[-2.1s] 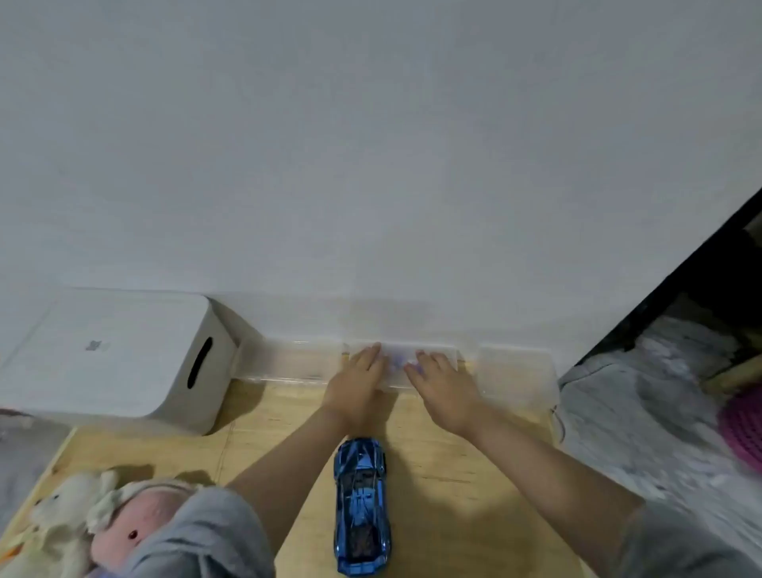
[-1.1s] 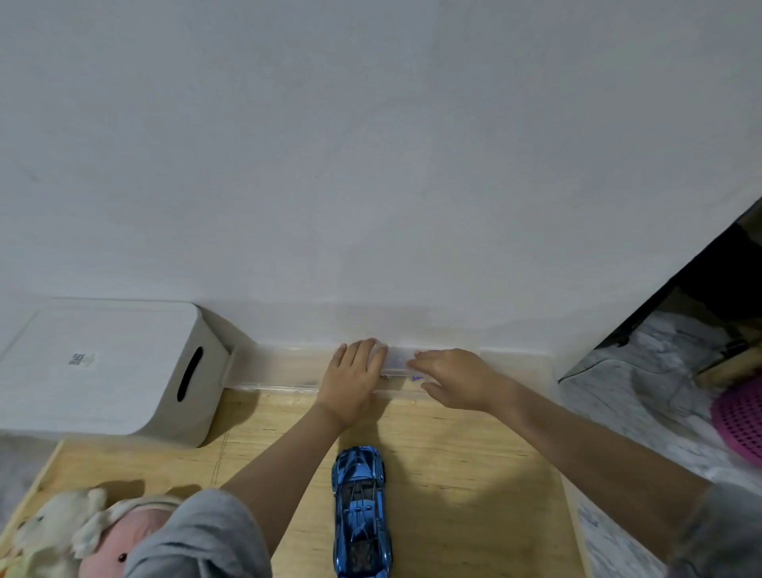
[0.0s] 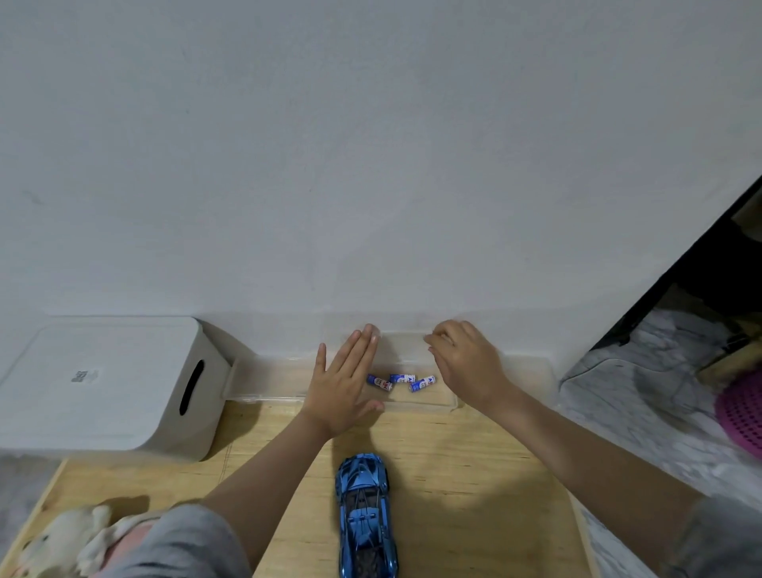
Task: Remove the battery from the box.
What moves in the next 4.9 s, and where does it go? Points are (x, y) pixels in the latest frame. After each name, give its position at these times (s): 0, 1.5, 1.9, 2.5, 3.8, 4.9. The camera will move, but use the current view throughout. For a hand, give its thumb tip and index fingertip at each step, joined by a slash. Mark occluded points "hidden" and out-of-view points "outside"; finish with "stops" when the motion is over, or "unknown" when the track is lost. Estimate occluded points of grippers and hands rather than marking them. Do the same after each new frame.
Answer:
bunch of blue batteries: (402, 381) (381, 389) (383, 392) (408, 374) (432, 448) (447, 447)
left hand: (387, 409)/(368, 334) (385, 406)/(369, 335) (383, 408)/(368, 335) (384, 408)/(369, 337) (381, 413)/(368, 342) (357, 438)/(366, 396)
right hand: (442, 354)/(431, 342) (391, 388)/(376, 371) (384, 400)/(382, 393) (402, 382)/(398, 371) (418, 448)/(428, 440) (444, 395)/(421, 374)

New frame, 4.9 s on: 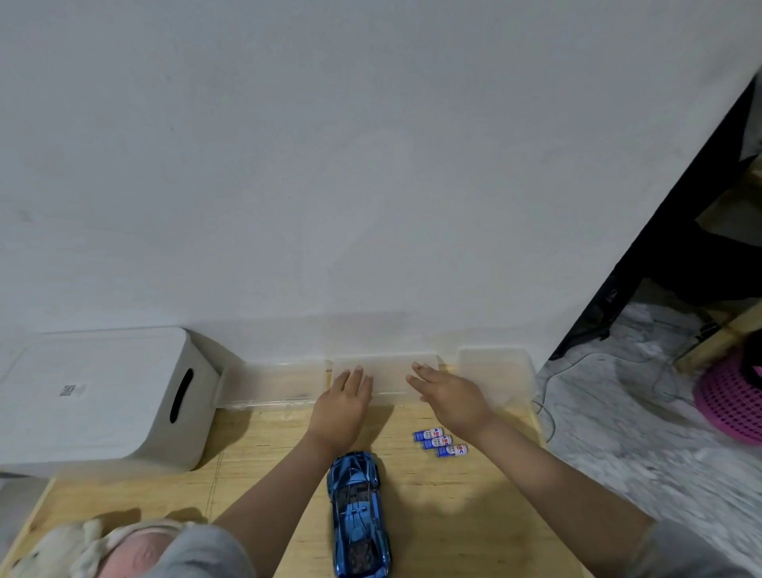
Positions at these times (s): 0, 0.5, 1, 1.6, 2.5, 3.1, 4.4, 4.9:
left hand: (347, 437)/(355, 397) (344, 447)/(354, 404) (361, 419)/(362, 370) (314, 454)/(296, 413) (243, 401)/(251, 364) (243, 455)/(258, 404) (263, 421)/(245, 349) (258, 396)/(241, 338)
right hand: (429, 390)/(406, 371) (441, 395)/(404, 372) (437, 409)/(406, 372) (371, 427)/(347, 398) (319, 394)/(282, 371) (309, 394)/(286, 374) (299, 366)/(291, 366) (301, 389)/(301, 394)

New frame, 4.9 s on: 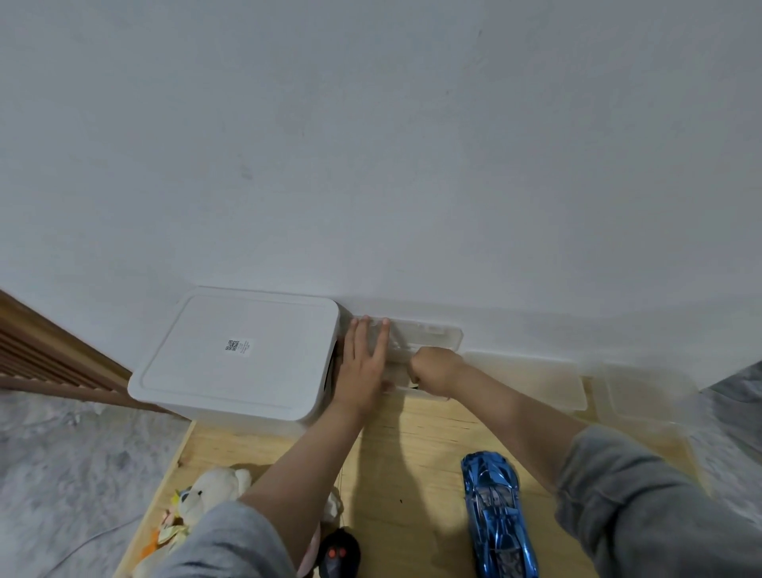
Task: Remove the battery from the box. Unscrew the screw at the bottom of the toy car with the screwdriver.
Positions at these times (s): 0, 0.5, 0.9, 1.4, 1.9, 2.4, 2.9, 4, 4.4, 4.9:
small black screwdriver: (419, 379) (420, 370) (443, 355) (457, 378) (506, 459) (572, 507) (594, 535) (574, 524) (584, 526) (592, 524)
blue toy car: (499, 517) (499, 517) (499, 517) (499, 517) (499, 517) (506, 533) (496, 510) (529, 534) (533, 517) (532, 502)
left hand: (390, 378)/(382, 318) (385, 386)/(380, 323) (389, 378)/(379, 318) (390, 385)/(379, 332) (446, 446)/(419, 398) (560, 542)/(522, 474) (535, 549)/(534, 483) (552, 560)/(521, 499) (543, 548)/(522, 470) (563, 527)/(520, 455)
right hand: (426, 378)/(424, 382) (437, 369)/(432, 374) (458, 366)/(451, 361) (463, 386)/(458, 379) (509, 471)/(503, 462) (571, 523)/(564, 520) (593, 551)/(586, 547) (559, 531)/(563, 541) (572, 529)/(580, 535) (579, 518)/(589, 522)

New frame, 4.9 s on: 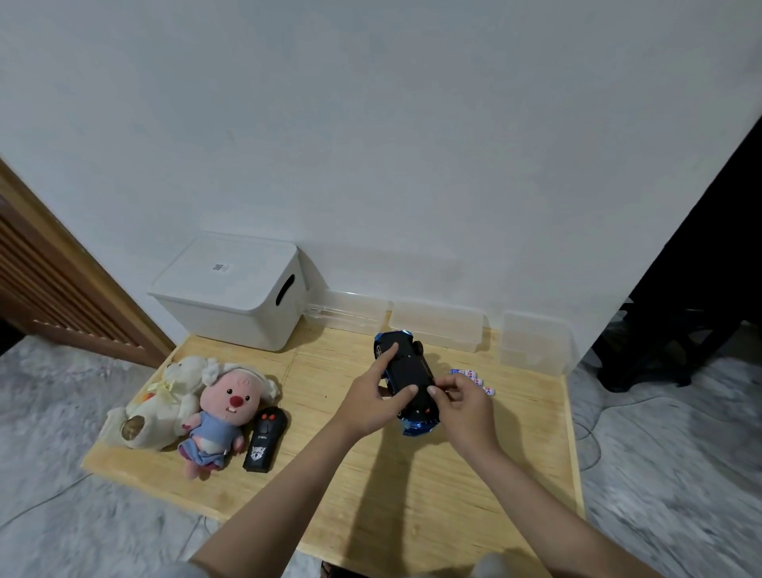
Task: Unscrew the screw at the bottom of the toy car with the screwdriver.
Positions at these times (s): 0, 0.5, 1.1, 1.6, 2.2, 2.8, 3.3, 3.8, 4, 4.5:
small black screwdriver: (431, 381) (440, 375) (455, 364) (452, 359) (450, 358) (439, 348) (437, 338) (440, 336) (434, 336) (429, 343)
blue toy car: (406, 381) (418, 373) (425, 379) (426, 378) (426, 375) (424, 375) (424, 370) (426, 371) (424, 369) (420, 378)
left hand: (414, 385)/(397, 342) (425, 382)/(413, 349) (425, 389)/(414, 359) (427, 389)/(415, 359) (428, 387)/(416, 356) (425, 388)/(416, 358) (425, 380)/(413, 351) (426, 382)/(415, 353) (424, 381)/(412, 352) (422, 391)/(409, 360)
right hand: (432, 388)/(433, 385) (441, 386)/(442, 385) (463, 368)/(457, 364) (460, 363)/(452, 356) (457, 362)/(449, 356) (441, 344)/(448, 346) (439, 330)/(446, 340) (444, 332)/(438, 329) (439, 328)/(442, 336) (427, 334)/(440, 345)

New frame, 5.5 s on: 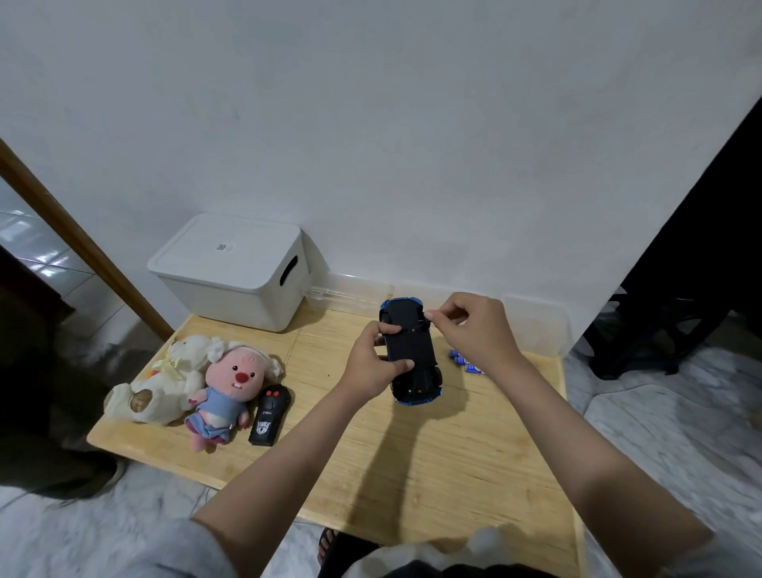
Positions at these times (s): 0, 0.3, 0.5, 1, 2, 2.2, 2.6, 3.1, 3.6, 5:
small black screwdriver: (424, 319) (424, 316) (426, 317) (426, 315) (427, 307) (424, 308) (422, 308) (428, 303) stops
blue toy car: (411, 350) (413, 350) (414, 350) (412, 346) (412, 341) (412, 339) (413, 338) stops
left hand: (411, 364)/(398, 334) (413, 364)/(401, 334) (414, 363)/(404, 333) (410, 359)/(399, 331) (412, 352)/(406, 322) (411, 351)/(404, 322) (412, 348)/(404, 319) (412, 345)/(405, 317) (413, 349)/(407, 321) (412, 343)/(406, 315)
right hand: (429, 312)/(438, 321) (426, 308)/(442, 313) (429, 309)/(431, 304) (432, 314)/(435, 316) (435, 307)/(430, 294) (430, 305)/(428, 301) (427, 303)/(436, 307) (436, 302)/(433, 293) (430, 298)/(439, 295) (435, 301)/(434, 297)

